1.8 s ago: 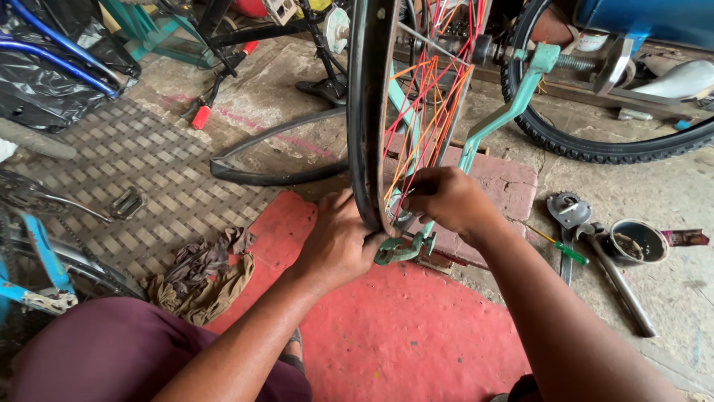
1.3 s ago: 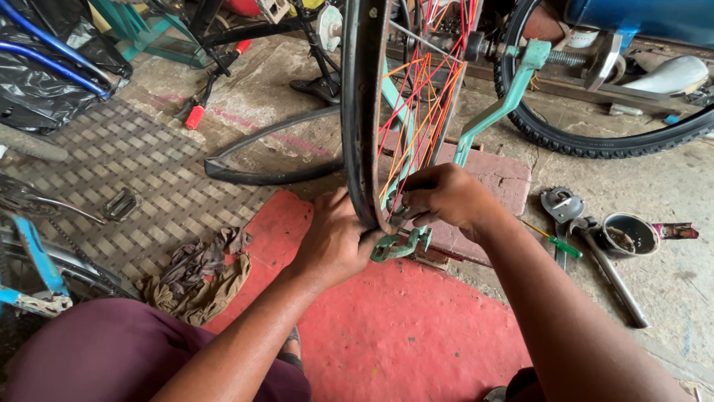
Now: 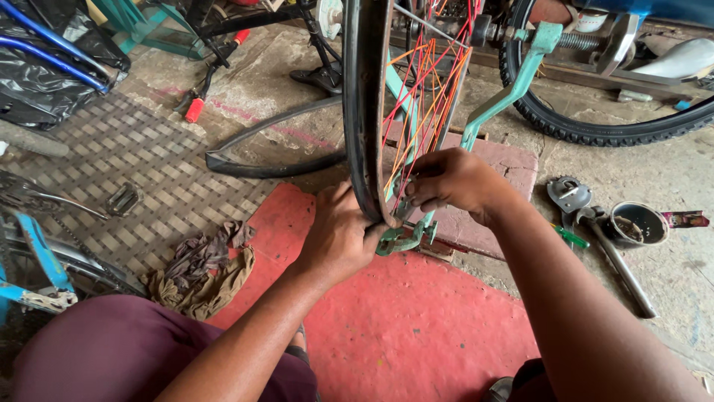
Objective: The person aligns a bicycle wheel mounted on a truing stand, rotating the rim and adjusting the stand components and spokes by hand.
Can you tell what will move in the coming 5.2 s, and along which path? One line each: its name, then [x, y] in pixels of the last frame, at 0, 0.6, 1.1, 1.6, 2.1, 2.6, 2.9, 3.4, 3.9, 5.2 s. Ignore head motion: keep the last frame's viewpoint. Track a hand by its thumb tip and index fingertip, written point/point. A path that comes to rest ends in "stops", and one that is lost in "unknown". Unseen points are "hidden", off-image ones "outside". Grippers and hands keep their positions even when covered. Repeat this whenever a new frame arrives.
bicycle wheel with orange and red spokes: [404, 73] [408, 73] [402, 69] [406, 64] [405, 63] [407, 67] [407, 70] [410, 68] [425, 57] [422, 56]
small metal spoke wrench: [404, 201] [400, 207] [421, 184] [443, 161] [411, 195] [405, 203] [403, 208] hidden hidden [418, 192]
left hand: [389, 228]/[388, 224] [388, 230]/[391, 223] [384, 231]/[384, 221] [381, 226]/[374, 218] [385, 225]/[386, 215] [388, 224]/[389, 216] [386, 224]/[390, 220] [387, 223]/[383, 217] [386, 224]/[377, 220] [390, 217]/[390, 211]
right hand: [412, 188]/[409, 177] [407, 209]/[397, 187] [408, 194]/[403, 178] [452, 151]/[450, 139] [415, 187]/[413, 179] [402, 186]/[411, 187] [399, 193]/[414, 188] [399, 195]/[395, 182] [411, 192]/[416, 189] [433, 184]/[423, 177]

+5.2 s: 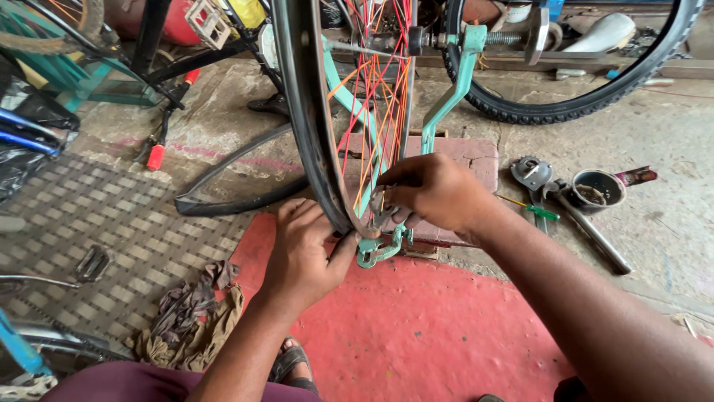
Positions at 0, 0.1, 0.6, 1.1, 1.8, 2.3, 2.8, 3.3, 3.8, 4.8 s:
bicycle wheel with orange and red spokes: [353, 78] [351, 77] [340, 73] [345, 77] [345, 75] [347, 79] [346, 78] [345, 79] [345, 81] [318, 74]
small metal spoke wrench: [379, 204] [376, 203] [371, 216] [371, 223] [372, 221] [373, 219] [371, 223] hidden hidden hidden
left hand: [356, 235]/[355, 230] [361, 237]/[363, 233] [360, 235]/[361, 232] [364, 236]/[359, 232] [360, 239]/[355, 231] [358, 239]/[353, 230] [359, 241]/[353, 234] [357, 240]/[351, 236] [357, 244]/[349, 240] [272, 158]/[296, 149]
right hand: [392, 195]/[382, 189] [385, 196]/[377, 188] [368, 199]/[371, 199] [367, 209]/[380, 201] [366, 207]/[380, 200] [370, 204]/[364, 194] [366, 206]/[379, 199] [363, 209]/[378, 200] [366, 214]/[359, 205] [428, 238]/[416, 227]

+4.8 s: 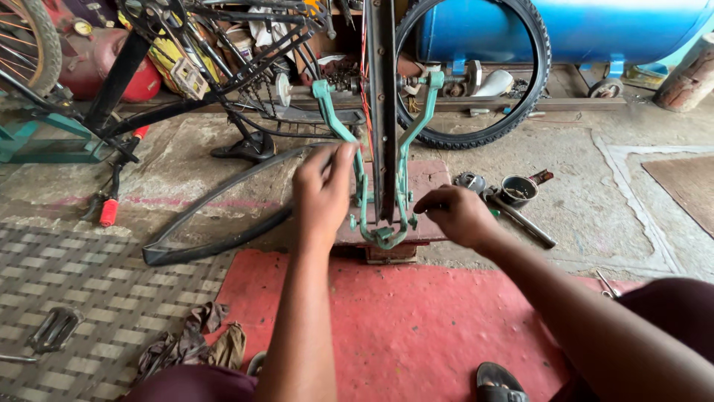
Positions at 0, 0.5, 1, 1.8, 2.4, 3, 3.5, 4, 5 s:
left hand: [350, 149]/[355, 147] [382, 144]/[379, 145] [370, 230]/[352, 202] [375, 237]/[356, 216] [374, 237]/[354, 215] [375, 238]/[357, 210] [377, 235]/[362, 207] [382, 227]/[377, 215] [381, 221]/[373, 210]
right hand: [433, 214]/[421, 209] [417, 222]/[421, 216] [418, 219]/[422, 213] [420, 217]/[422, 214] [419, 219]/[422, 215] [419, 218]/[423, 215] [414, 215]/[426, 231] [419, 214]/[429, 213] [416, 219]/[422, 215]

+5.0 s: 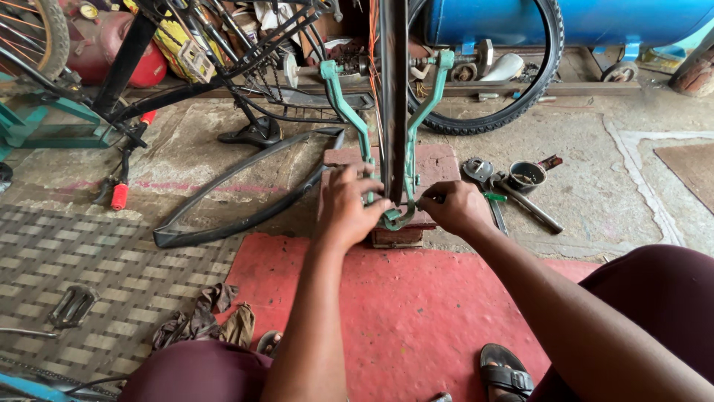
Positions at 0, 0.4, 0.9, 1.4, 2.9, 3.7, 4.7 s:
bicycle wheel with orange and red spokes: [390, 80] [386, 81] [377, 84] [375, 76] [361, 88] stops
left hand: [386, 204]/[379, 192] [384, 210]/[377, 199] [377, 215]/[378, 198] [390, 217]/[377, 190] [385, 218]/[385, 208] [384, 215]/[383, 214] [385, 216]/[380, 219]
right hand: [421, 203]/[427, 199] [417, 205]/[424, 202] [417, 207]/[421, 205] [420, 185]/[409, 172] [388, 189]/[386, 188] [386, 191]/[372, 189] [393, 184]/[382, 181]

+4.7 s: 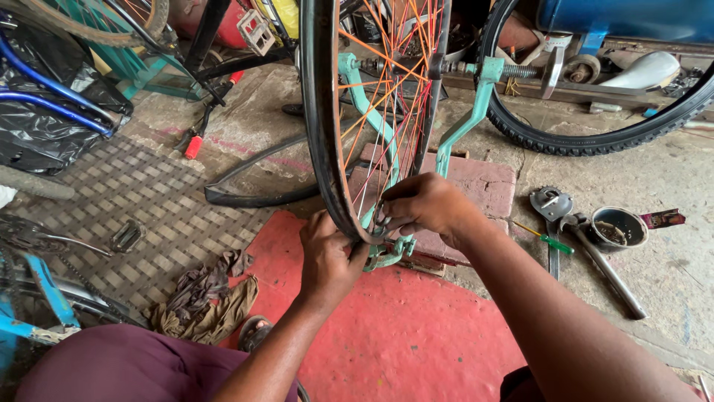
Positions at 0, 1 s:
right hand: [387, 208]/[383, 199] [382, 225]/[374, 208]

